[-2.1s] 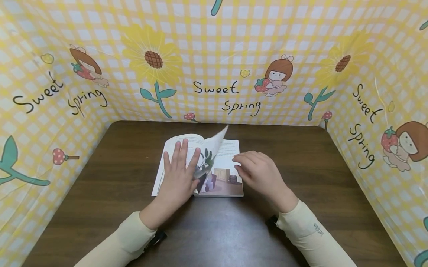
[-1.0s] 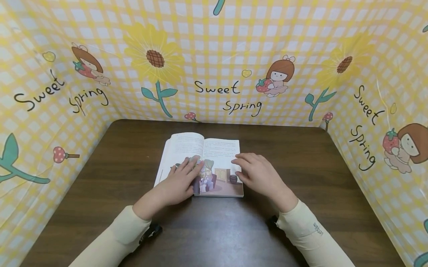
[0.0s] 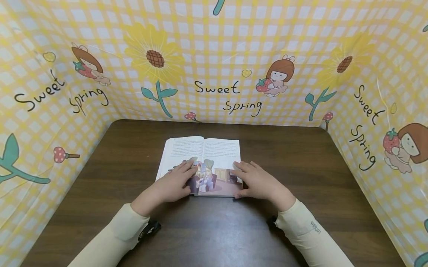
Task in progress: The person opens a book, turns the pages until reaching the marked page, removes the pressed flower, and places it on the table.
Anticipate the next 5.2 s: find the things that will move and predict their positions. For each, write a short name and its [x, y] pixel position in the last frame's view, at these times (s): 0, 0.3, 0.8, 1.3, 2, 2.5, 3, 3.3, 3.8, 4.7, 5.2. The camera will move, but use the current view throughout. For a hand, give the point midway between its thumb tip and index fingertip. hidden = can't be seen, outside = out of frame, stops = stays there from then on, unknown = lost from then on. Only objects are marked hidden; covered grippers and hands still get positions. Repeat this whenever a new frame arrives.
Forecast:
left hand: [188, 176] [187, 175] [187, 174] [198, 179] [201, 179] [196, 166] [195, 168] [193, 170] [190, 174] [187, 177] [187, 178]
right hand: [225, 182] [226, 184] [228, 187] [232, 179] [223, 170] [227, 162] [229, 160] [230, 161] [231, 163] [223, 174] [219, 175]

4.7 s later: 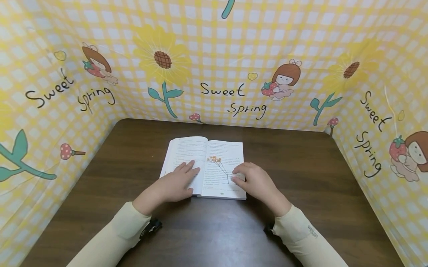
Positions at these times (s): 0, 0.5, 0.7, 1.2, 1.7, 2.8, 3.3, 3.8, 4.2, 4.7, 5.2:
pressed orange flower sprig: [218, 164] [218, 164] [218, 164] [218, 163] [218, 162] [217, 160] [217, 160] [224, 154] [235, 150] [254, 148] [263, 151]
right hand: [226, 176] [223, 176] [222, 178] [222, 179] [227, 175] [227, 170] [230, 168] [237, 163] [246, 161] [262, 159] [271, 162]

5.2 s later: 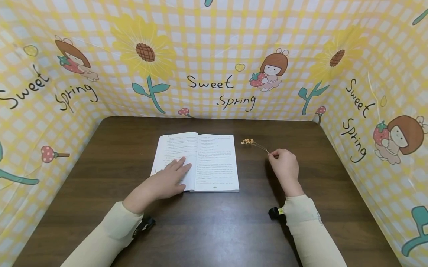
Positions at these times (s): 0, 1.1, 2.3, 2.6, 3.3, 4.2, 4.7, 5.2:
pressed orange flower sprig: [253, 144] [251, 151] stops
left hand: [182, 174] [182, 174] [182, 174] [182, 174] [184, 178] [178, 177] [173, 175] [169, 165]
right hand: [261, 154] [260, 159] [259, 159] [259, 158] [258, 146] [253, 149] stops

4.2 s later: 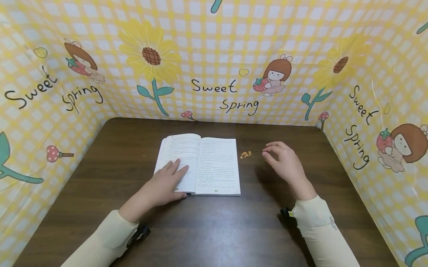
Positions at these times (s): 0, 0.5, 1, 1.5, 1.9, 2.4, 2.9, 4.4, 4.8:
illustrated paperback book: [198, 165] [198, 165] [198, 164] [200, 164] [199, 164] [199, 162] [201, 161] [217, 165] [217, 165]
left hand: [181, 179] [175, 177] [172, 167] [163, 162] [154, 162] [155, 162] [164, 162] [229, 176] [230, 182]

